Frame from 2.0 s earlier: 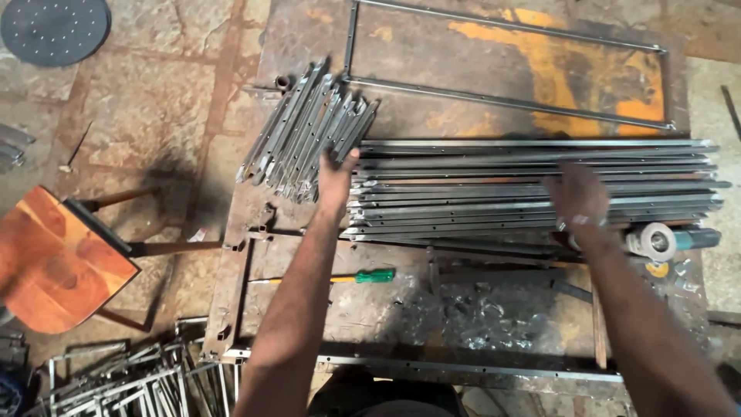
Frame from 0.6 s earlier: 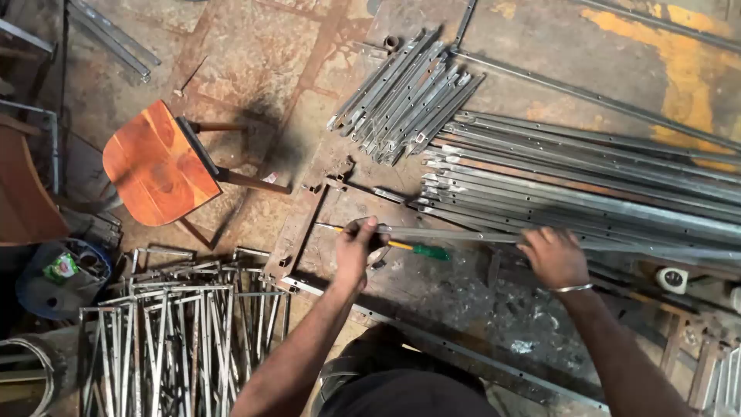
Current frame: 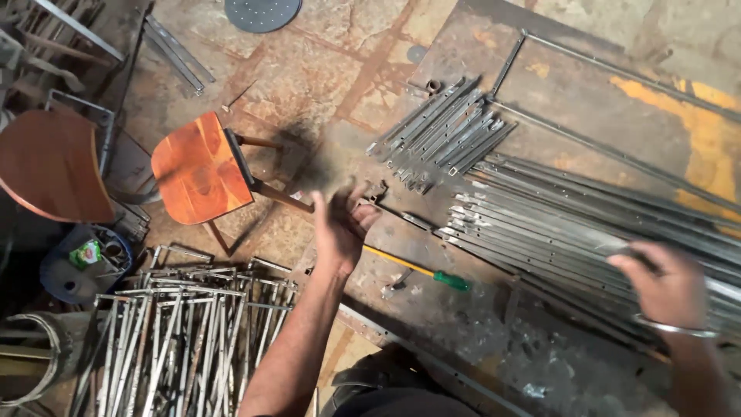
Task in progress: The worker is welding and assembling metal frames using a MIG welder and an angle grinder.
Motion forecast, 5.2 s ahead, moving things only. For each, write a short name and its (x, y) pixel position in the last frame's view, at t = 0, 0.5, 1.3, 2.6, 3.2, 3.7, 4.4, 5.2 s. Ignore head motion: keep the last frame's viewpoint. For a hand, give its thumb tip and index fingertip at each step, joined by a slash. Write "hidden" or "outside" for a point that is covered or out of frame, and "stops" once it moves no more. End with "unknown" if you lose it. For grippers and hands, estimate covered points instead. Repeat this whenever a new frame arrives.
long square steel tube with holes: (631, 253) (516, 243) (528, 262) (514, 245) (561, 264) (532, 243) (540, 252) (481, 249)
left hand: (320, 196)/(359, 185) (472, 249)/(459, 218) (445, 239)/(441, 224) (343, 102)/(346, 93) unknown

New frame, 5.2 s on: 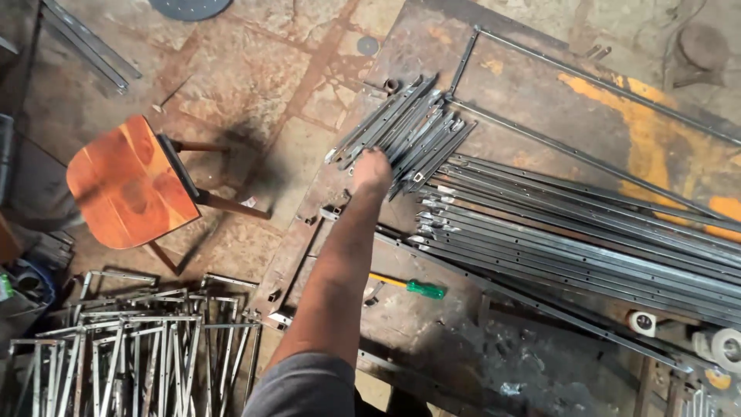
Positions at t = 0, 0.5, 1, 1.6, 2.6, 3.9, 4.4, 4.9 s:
long square steel tube with holes: (498, 286) (498, 286) (498, 286) (498, 286) (498, 286) (482, 260) (482, 258) (482, 248)
short mitred steel tube: (388, 151) (354, 245) (328, 301) (328, 266) (331, 241) (331, 245) (334, 244) (336, 238)
left hand: (376, 153)/(374, 155) (321, 260)/(321, 256) (227, 245)/(240, 245) (285, 300)/(289, 306) (335, 238)/(326, 230) (334, 241)/(329, 237) stops

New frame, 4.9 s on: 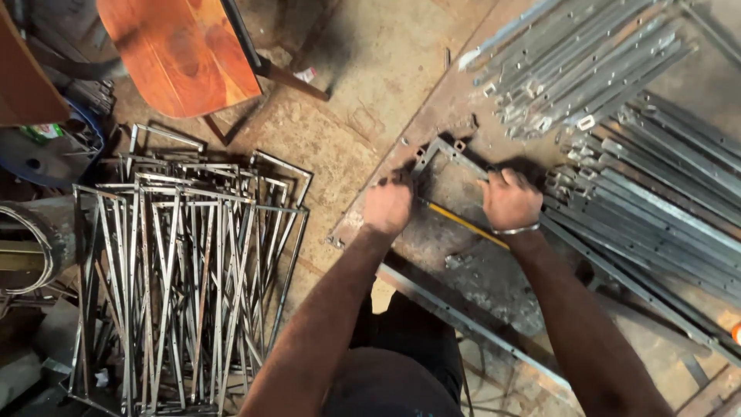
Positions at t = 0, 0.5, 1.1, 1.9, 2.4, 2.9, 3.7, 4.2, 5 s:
long square steel tube with holes: (602, 262) (598, 264) (556, 268) stops
short mitred steel tube: (408, 185) (409, 187) (390, 201) (391, 214) (380, 221) (383, 219) (371, 203) (377, 165) (357, 166)
metal-handled hammer: (643, 315) (643, 315) (643, 315) (559, 317) (527, 159) (535, 156) (475, 283) (480, 254) (480, 254)
left hand: (401, 195)/(400, 186) (404, 193)/(403, 183) (388, 194)/(383, 196) (387, 209)/(389, 201) (384, 220)/(383, 213) (388, 218)/(385, 205) (375, 194)/(371, 192) (376, 173)/(364, 173) (361, 173)/(348, 169)
right hand: (480, 188)/(491, 185) (481, 195)/(493, 186) (516, 281)/(532, 267) (537, 274)/(536, 259) (421, 150)/(434, 142) (433, 144)/(445, 146) (452, 264)/(467, 248) (386, 260)/(398, 258) (376, 262)/(387, 246)

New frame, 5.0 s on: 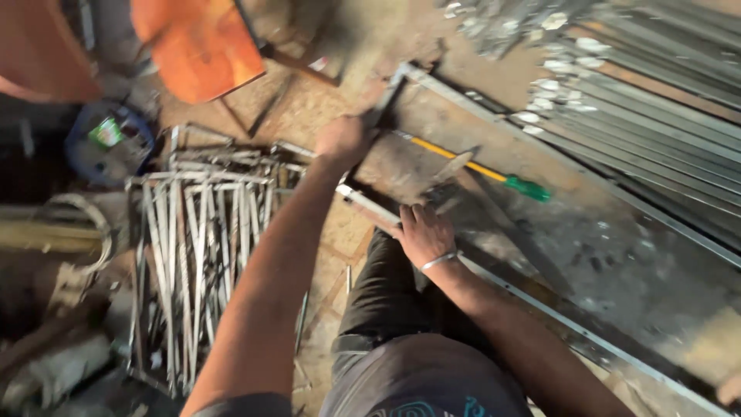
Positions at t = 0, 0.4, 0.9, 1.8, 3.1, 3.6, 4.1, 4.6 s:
short mitred steel tube: (370, 122) (405, 123) stops
left hand: (376, 132)/(364, 132) (457, 161)/(446, 145) outside (695, 415)/(683, 400) outside/(740, 351) outside outside outside/(737, 321)
right hand: (398, 230)/(408, 211) (548, 308)/(566, 303) (527, 352)/(550, 351) outside outside (736, 339)/outside outside (740, 357)/(740, 351)

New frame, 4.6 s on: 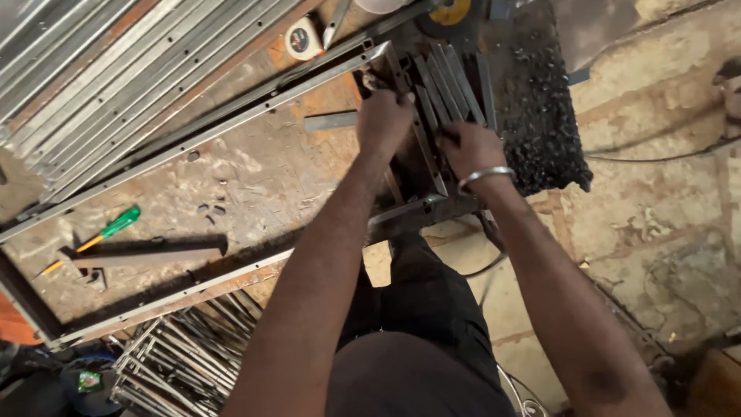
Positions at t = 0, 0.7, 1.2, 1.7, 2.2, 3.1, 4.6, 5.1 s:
short mitred steel tube: (416, 118) (422, 112) (422, 113) (416, 121) (429, 120) (427, 128) stops
black MIG welding torch: (489, 226) (489, 226) (489, 226) (489, 226) (530, 278) (510, 61) (493, 44) (493, 44)
left hand: (414, 95)/(399, 111) (433, 103)/(409, 123) (431, 105)/(413, 125) (425, 117)/(410, 142) (437, 110)/(421, 132) (433, 121)/(421, 147) (435, 129)/(431, 135) (432, 125)/(424, 139)
right hand: (438, 136)/(442, 126) (440, 154)/(444, 141) (465, 171)/(472, 156) (476, 245)/(504, 219) (528, 293)/(538, 276) (494, 100)/(536, 90) (395, 99)/(403, 44) (399, 102)/(398, 48)

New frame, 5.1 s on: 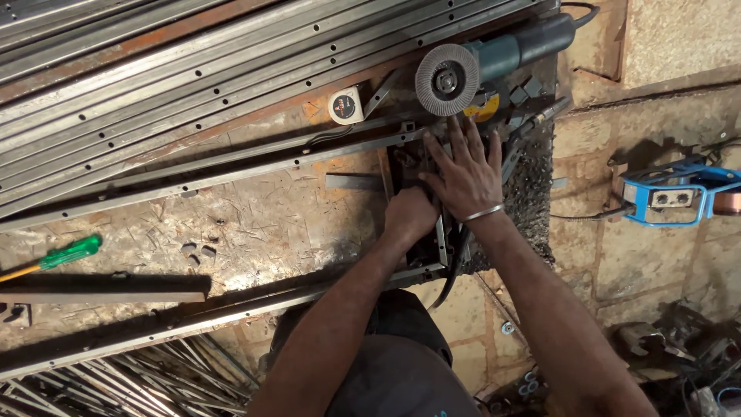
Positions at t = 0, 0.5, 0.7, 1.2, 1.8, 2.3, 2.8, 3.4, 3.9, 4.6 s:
short mitred steel tube: (437, 203) (434, 199) (433, 197) (434, 199) (434, 200) (435, 201) (433, 201) (435, 199) (436, 199) (422, 175)
black MIG welding torch: (513, 151) (502, 163) (531, 183) (454, 225) (454, 218) (453, 214) (452, 211) (450, 214) (447, 212) (470, 316)
left hand: (439, 196)/(425, 203) (444, 193)/(423, 214) (442, 193)/(422, 218) (445, 195)/(426, 209) (445, 195)/(427, 211) (446, 193)/(426, 206) (444, 193)/(423, 206) (443, 192)/(428, 208) (444, 190)/(425, 205) (439, 197)/(405, 202)
right hand: (421, 177)/(428, 131) (473, 186)/(521, 171) (499, 206)/(523, 193) (461, 244)/(447, 259) (462, 233)/(446, 248) (460, 232)/(444, 249) (455, 228)/(447, 247) (454, 237)/(446, 258) (451, 235)/(444, 252) (468, 337)/(463, 325)

